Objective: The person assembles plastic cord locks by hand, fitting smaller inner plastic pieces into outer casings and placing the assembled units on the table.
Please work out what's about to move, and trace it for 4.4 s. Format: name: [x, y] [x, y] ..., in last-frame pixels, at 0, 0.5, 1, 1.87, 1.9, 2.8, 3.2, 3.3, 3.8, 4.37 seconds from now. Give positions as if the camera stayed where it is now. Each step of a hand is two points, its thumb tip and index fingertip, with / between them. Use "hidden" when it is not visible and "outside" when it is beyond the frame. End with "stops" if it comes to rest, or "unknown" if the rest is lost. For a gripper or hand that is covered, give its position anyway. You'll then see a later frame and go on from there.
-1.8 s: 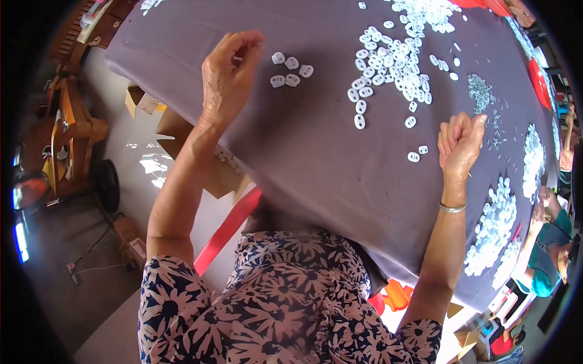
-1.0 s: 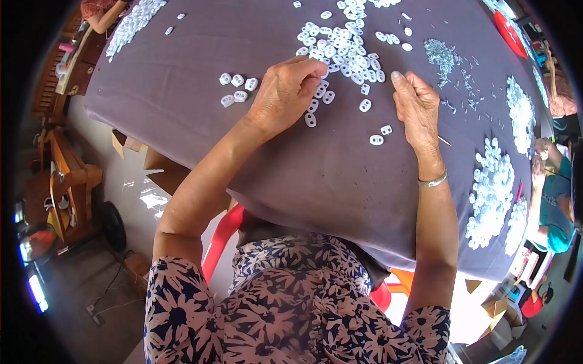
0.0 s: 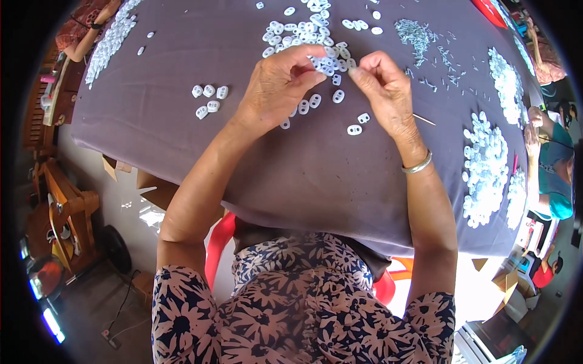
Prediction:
small white plastic inner piece: [322, 66] [344, 74] [345, 71] [334, 64] [333, 62] [329, 67] [330, 69] stops
left hand: [320, 80]/[321, 70] [338, 71]/[340, 68] [339, 71]/[345, 68] [328, 69]/[332, 64] [329, 66]/[333, 61] [325, 69]/[327, 63] [326, 70]/[328, 64] [326, 70]/[329, 64] [327, 70]/[330, 65] [330, 72]/[334, 67]
right hand: [352, 69]/[362, 76] [346, 79]/[352, 76] [350, 72]/[352, 74] [376, 59]/[375, 59] [385, 56]/[384, 56] [407, 67]/[410, 65] [398, 74]/[402, 73] [395, 77]/[400, 74] [405, 72]/[404, 69] [399, 70]/[401, 67]

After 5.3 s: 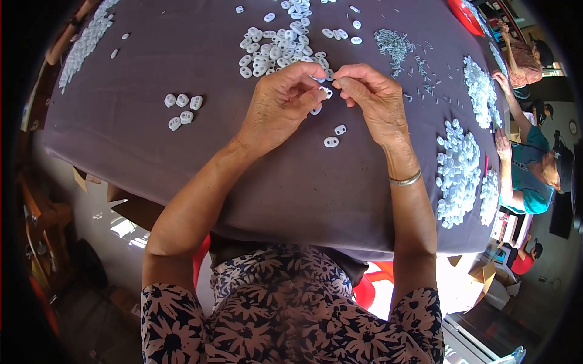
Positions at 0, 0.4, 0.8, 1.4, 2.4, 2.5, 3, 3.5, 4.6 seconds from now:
small white plastic inner piece: [326, 93] [329, 95] [330, 96] [328, 96] [321, 82] [320, 81] [318, 75] [312, 72] [323, 85]
white oval cord lock casing: [316, 110] [316, 110] [316, 110] [316, 110] [316, 110] [316, 110] [316, 110] [319, 108] [345, 94]
left hand: [323, 94]/[327, 77] [323, 96]/[328, 77] [327, 98]/[326, 73] [326, 97]/[320, 69] [317, 85]/[313, 61] [317, 83]/[312, 58] [314, 76]/[310, 53] [310, 74]/[305, 53] [317, 88]/[318, 67]
right hand: [341, 80]/[335, 77] [335, 82]/[331, 79] [335, 80]/[330, 79] [330, 84]/[327, 84] [350, 70]/[343, 72] [348, 92]/[346, 93] [335, 107]/[336, 103] [321, 109]/[327, 104] [347, 96]/[347, 87]

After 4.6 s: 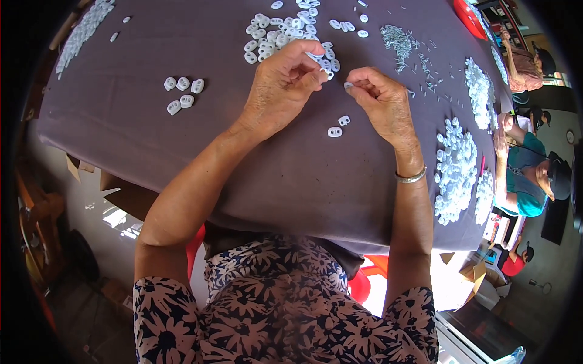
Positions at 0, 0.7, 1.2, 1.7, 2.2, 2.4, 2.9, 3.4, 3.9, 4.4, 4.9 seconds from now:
small white plastic inner piece: [328, 75] [333, 90] [332, 91] [333, 91] [331, 87] [330, 87] hidden hidden hidden hidden hidden
white oval cord lock casing: [349, 86] [345, 78] [340, 81] [339, 80] [332, 81] [330, 80] [335, 79] [330, 87] [332, 97] [330, 94] [208, 101]
left hand: [321, 77]/[324, 56] [327, 90]/[334, 63] [327, 91]/[331, 64] [327, 90]/[332, 63] [326, 85]/[326, 59] [326, 83]/[325, 56] [324, 79]/[324, 54] [330, 86]/[330, 58] [334, 91]/[347, 74] [328, 86]/[342, 72] [206, 95]/[205, 85]
right hand: [349, 87]/[350, 79] [346, 74]/[342, 68] [342, 74]/[337, 70] [340, 75]/[336, 71] [334, 75]/[330, 71] [332, 78]/[329, 69] [328, 92]/[331, 69] [318, 98]/[330, 67] [314, 106]/[337, 96] [319, 96]/[337, 93] [381, 65]/[373, 99]

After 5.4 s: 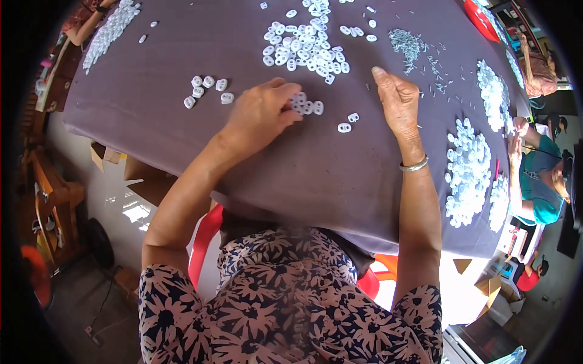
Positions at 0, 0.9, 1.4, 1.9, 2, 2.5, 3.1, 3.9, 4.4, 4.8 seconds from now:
small white plastic inner piece: [353, 117] [353, 117] [355, 120] [364, 73] [360, 70] [359, 73] [352, 73] [339, 68] [351, 71] [350, 72]
small metal spring: hidden hidden hidden hidden hidden hidden hidden [397, 81] [371, 76] [356, 62]
small bunch of white oval casings: [304, 105] [336, 108] stops
left hand: [295, 115]/[296, 92] [318, 54]/[316, 88] [342, 72]/[331, 90] [362, 84]/[361, 54] [361, 83]/[357, 50] [349, 74]/[349, 46] [348, 75]/[350, 51] [339, 64]/[336, 42] [347, 71]/[345, 47] [347, 74]/[346, 50]
right hand: [378, 69]/[387, 98] [358, 105]/[361, 103] [358, 121]/[363, 113] [370, 70]/[369, 65] [367, 67]/[366, 63] [366, 72]/[365, 68] [358, 73]/[356, 71] [403, 78]/[404, 79] [375, 78]/[377, 79] [362, 61]/[360, 61]

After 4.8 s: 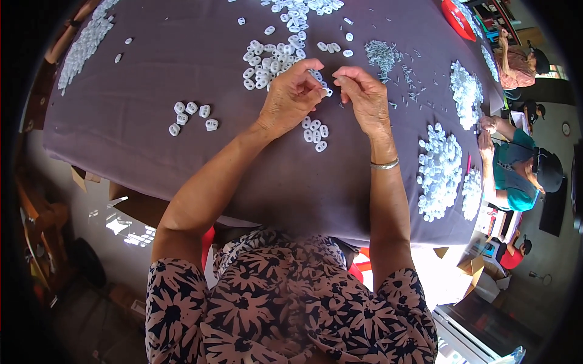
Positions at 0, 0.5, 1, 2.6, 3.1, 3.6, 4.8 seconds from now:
small white plastic inner piece: [328, 92] [330, 94] [330, 95] [299, 60] [305, 63] [303, 62] [316, 73]
white oval cord lock casing: hidden hidden hidden [323, 83] [323, 83] [317, 76] [349, 90]
left hand: [325, 93]/[324, 69] [327, 94]/[327, 70] [326, 95]/[328, 70] [296, 61]/[288, 42] [299, 63]/[296, 55] [297, 61]/[292, 43] [312, 73]/[309, 55]
right hand: [339, 78]/[337, 78] [334, 82]/[331, 81] [333, 84]/[330, 85] [346, 75]/[342, 74] [331, 82]/[332, 75] [323, 77]/[325, 70] [353, 89]/[356, 84]

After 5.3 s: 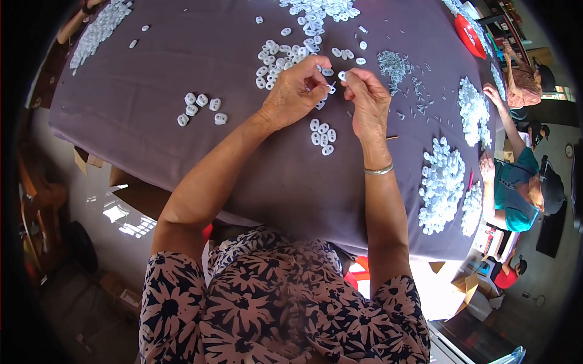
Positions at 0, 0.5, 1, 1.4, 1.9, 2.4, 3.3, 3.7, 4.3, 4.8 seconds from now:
white oval cord lock casing: [343, 76] [337, 79] [333, 81] [331, 82] [332, 83] [334, 90] [334, 98] [332, 101] [324, 83] [225, 115]
left hand: [326, 88]/[329, 68] [326, 90]/[329, 67] [326, 89]/[328, 66] [325, 87]/[326, 64] [325, 85]/[327, 65] [329, 82]/[333, 71] [332, 93]/[343, 84] [327, 93]/[342, 83] [314, 77]/[324, 67] [224, 108]/[225, 100]
right hand: [348, 75]/[346, 72] [342, 78]/[340, 75] [338, 81]/[338, 76] [335, 83]/[334, 76] [327, 93]/[331, 80] [331, 94]/[334, 81] [320, 102]/[333, 92] [319, 103]/[332, 103] [330, 93]/[340, 96] [322, 101]/[327, 98]

